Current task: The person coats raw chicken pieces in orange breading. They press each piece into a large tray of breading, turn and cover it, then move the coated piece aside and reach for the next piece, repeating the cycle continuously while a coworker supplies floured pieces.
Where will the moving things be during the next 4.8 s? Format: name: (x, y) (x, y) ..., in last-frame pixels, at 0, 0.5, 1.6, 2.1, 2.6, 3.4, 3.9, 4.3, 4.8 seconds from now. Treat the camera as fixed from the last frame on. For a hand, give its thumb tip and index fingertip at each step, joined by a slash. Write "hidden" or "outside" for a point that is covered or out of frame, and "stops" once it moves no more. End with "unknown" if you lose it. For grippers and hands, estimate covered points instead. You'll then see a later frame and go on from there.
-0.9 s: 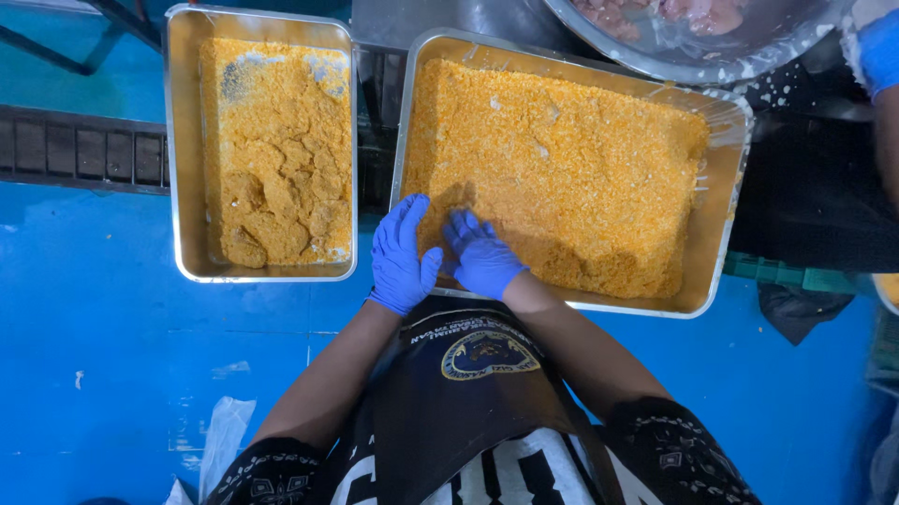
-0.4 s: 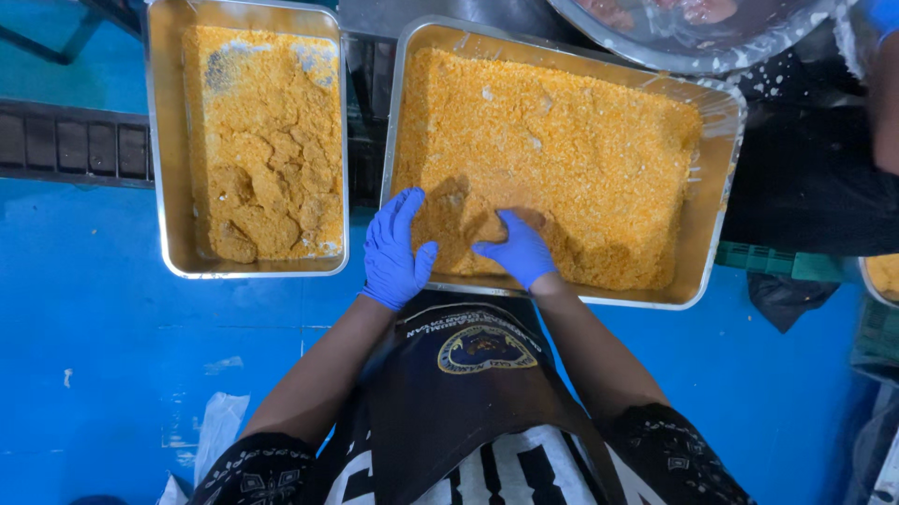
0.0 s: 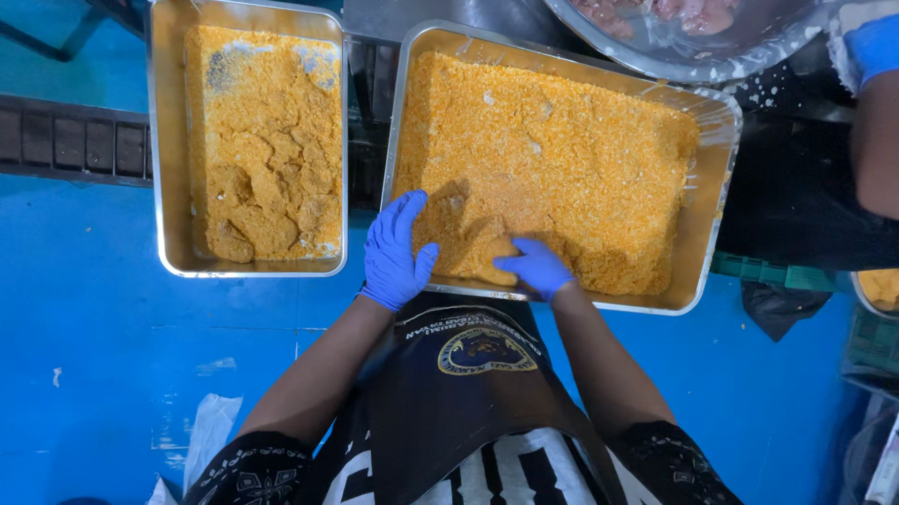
breaded chicken piece: (493, 255) (489, 250) (534, 217) (494, 245) (497, 234) (568, 196) (492, 215) (498, 242) (480, 233)
right hand: (496, 261)/(497, 248) (487, 222)/(502, 219) (527, 231)/(536, 213) (493, 266)/(502, 248) (514, 209)/(510, 216) (570, 210)/(570, 190) (513, 227)/(512, 208) (508, 253)/(513, 236) (474, 252)/(486, 223)

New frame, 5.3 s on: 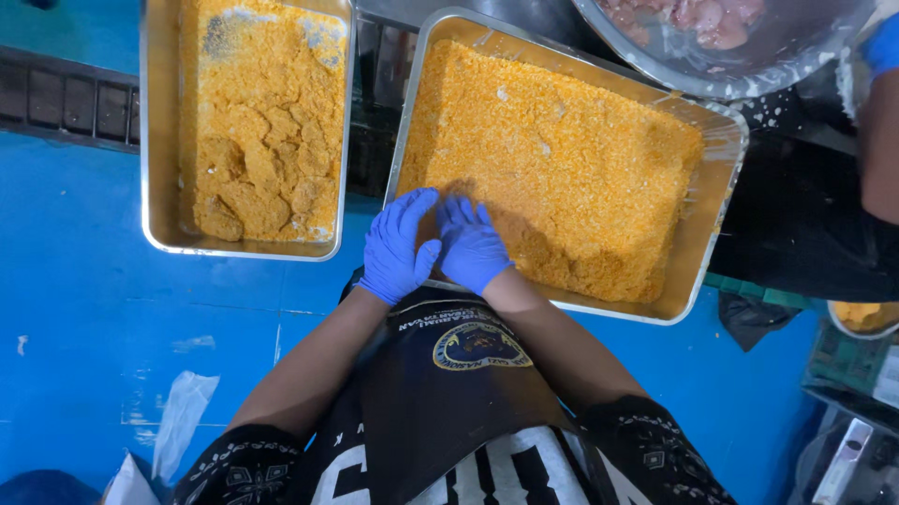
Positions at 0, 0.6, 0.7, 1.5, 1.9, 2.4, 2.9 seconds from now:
breaded chicken piece: (495, 236) (513, 244) (525, 243) (490, 227) (478, 206) (545, 202) (423, 124)
left hand: (443, 241)/(430, 192) (440, 245)/(429, 196) (440, 245)/(430, 196) (441, 242)/(432, 192) (446, 237)/(434, 189) (452, 239)/(439, 191) (464, 240)/(448, 233)
right hand: (435, 252)/(437, 205) (483, 280)/(492, 277) (500, 268)/(513, 253) (475, 250)/(489, 210) (488, 219)/(489, 194) (566, 202)/(574, 186) (444, 131)/(436, 120)

